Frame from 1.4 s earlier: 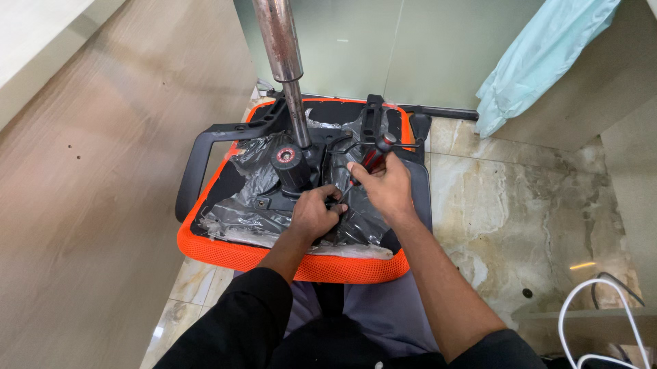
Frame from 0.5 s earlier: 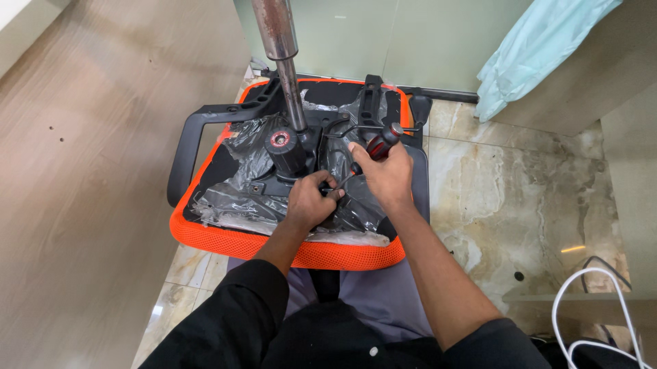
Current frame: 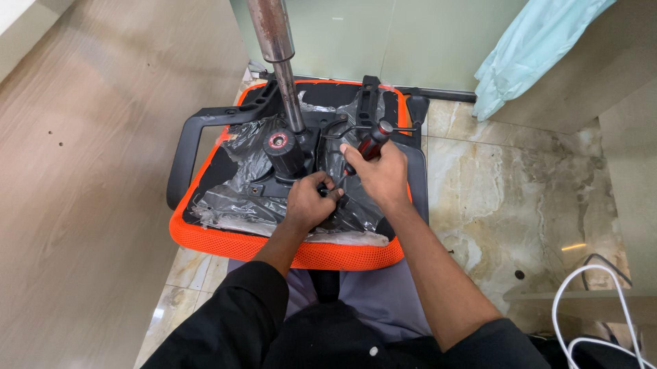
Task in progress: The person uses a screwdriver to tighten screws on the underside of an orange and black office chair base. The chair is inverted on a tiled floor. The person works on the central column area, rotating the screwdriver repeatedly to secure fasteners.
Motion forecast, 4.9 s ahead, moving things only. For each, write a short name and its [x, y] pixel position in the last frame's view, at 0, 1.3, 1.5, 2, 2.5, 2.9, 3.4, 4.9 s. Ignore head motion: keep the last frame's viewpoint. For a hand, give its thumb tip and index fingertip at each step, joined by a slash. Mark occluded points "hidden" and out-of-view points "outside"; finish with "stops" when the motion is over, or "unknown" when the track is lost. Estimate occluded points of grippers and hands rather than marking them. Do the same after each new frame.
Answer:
left hand: [343, 192]/[330, 190] [340, 194]/[332, 190] [340, 192]/[332, 189] [340, 190]/[338, 176] [334, 194]/[337, 180] [339, 194]/[338, 180] [340, 190]/[336, 183] [344, 190]/[332, 187]
right hand: [350, 156]/[364, 159] [351, 158]/[364, 149] [354, 155]/[372, 156] [347, 150]/[361, 145] [347, 154]/[360, 149] [351, 150]/[366, 148] [347, 154]/[361, 150] [355, 149]/[371, 158]

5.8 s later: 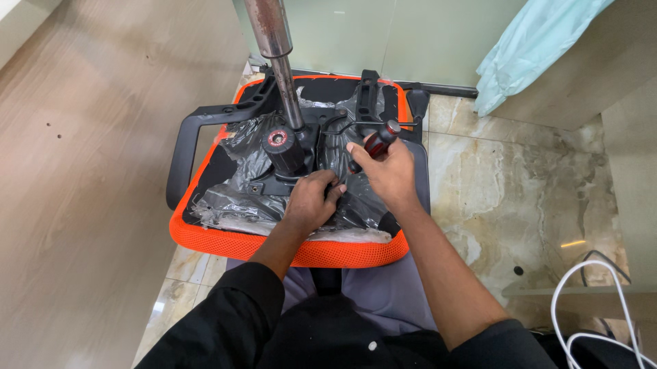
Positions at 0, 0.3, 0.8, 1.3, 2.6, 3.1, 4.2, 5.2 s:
right hand: [355, 151]/[367, 149] [350, 153]/[355, 133] [354, 148]/[359, 130] [352, 145]/[358, 129] [365, 155]/[372, 141] [358, 155]/[359, 141] [347, 160]/[348, 138] [351, 148]/[360, 135]

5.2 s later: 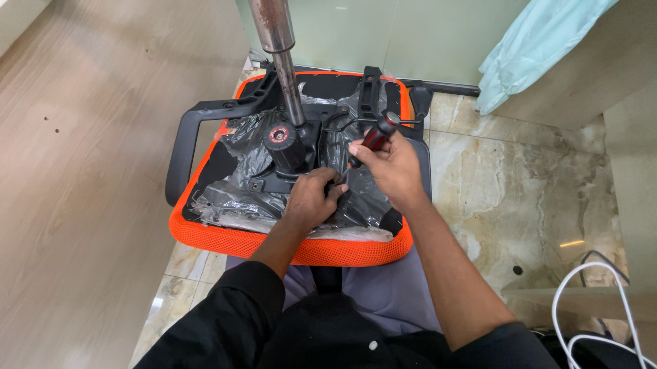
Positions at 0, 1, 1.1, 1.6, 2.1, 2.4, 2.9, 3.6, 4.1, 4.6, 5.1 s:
right hand: [354, 146]/[362, 133] [354, 151]/[366, 153] [353, 151]/[364, 144] [352, 155]/[362, 139] [350, 146]/[364, 144] [350, 149]/[367, 143] [353, 149]/[364, 139] [357, 147]/[369, 148] [350, 151]/[358, 143] [352, 156]/[354, 136] [350, 152]/[354, 137]

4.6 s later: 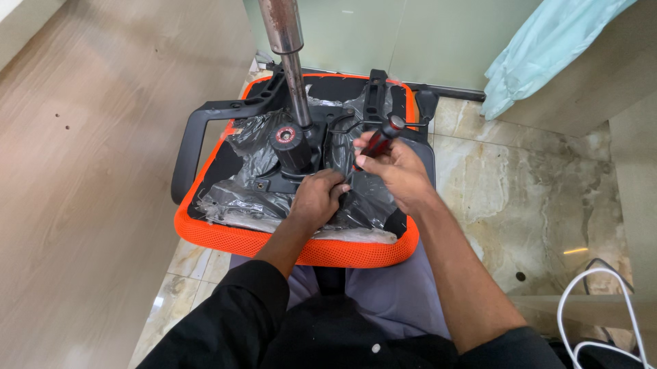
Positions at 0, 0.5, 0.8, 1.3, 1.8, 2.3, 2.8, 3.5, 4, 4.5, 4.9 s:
right hand: [359, 157]/[361, 137] [357, 153]/[361, 138] [355, 156]/[366, 153] [358, 150]/[370, 154] [356, 154]/[370, 154] [354, 157]/[366, 157] [359, 157]/[371, 156] [360, 160]/[365, 136] [363, 157]/[368, 133] [369, 152]/[374, 131] [367, 149]/[371, 137]

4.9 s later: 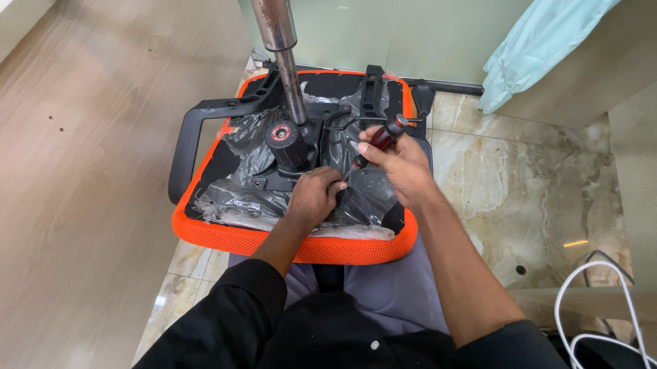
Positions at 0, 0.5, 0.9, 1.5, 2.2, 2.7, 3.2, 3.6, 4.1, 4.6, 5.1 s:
right hand: [362, 146]/[367, 134] [366, 151]/[369, 132] [362, 154]/[371, 143] [366, 152]/[371, 134] [359, 152]/[370, 140] [361, 152]/[370, 149] [367, 151]/[380, 163] [368, 149]/[377, 132] [361, 154]/[365, 132] stops

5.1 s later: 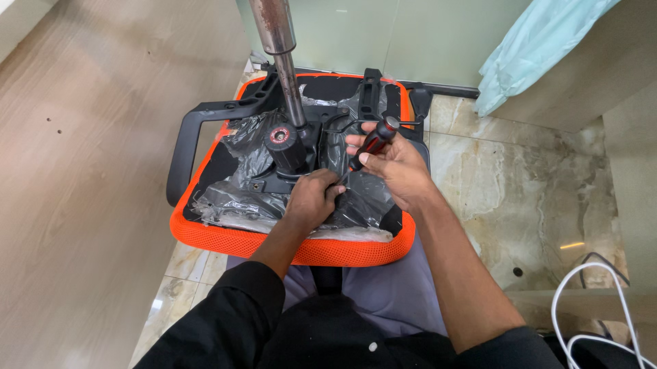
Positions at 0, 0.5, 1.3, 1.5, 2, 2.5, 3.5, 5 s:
right hand: [358, 154]/[363, 132] [364, 154]/[370, 135] [360, 154]/[370, 159] [359, 159]/[363, 138] [357, 159]/[360, 144] [359, 158]/[360, 142] [354, 158]/[362, 144] [360, 161]/[365, 138]

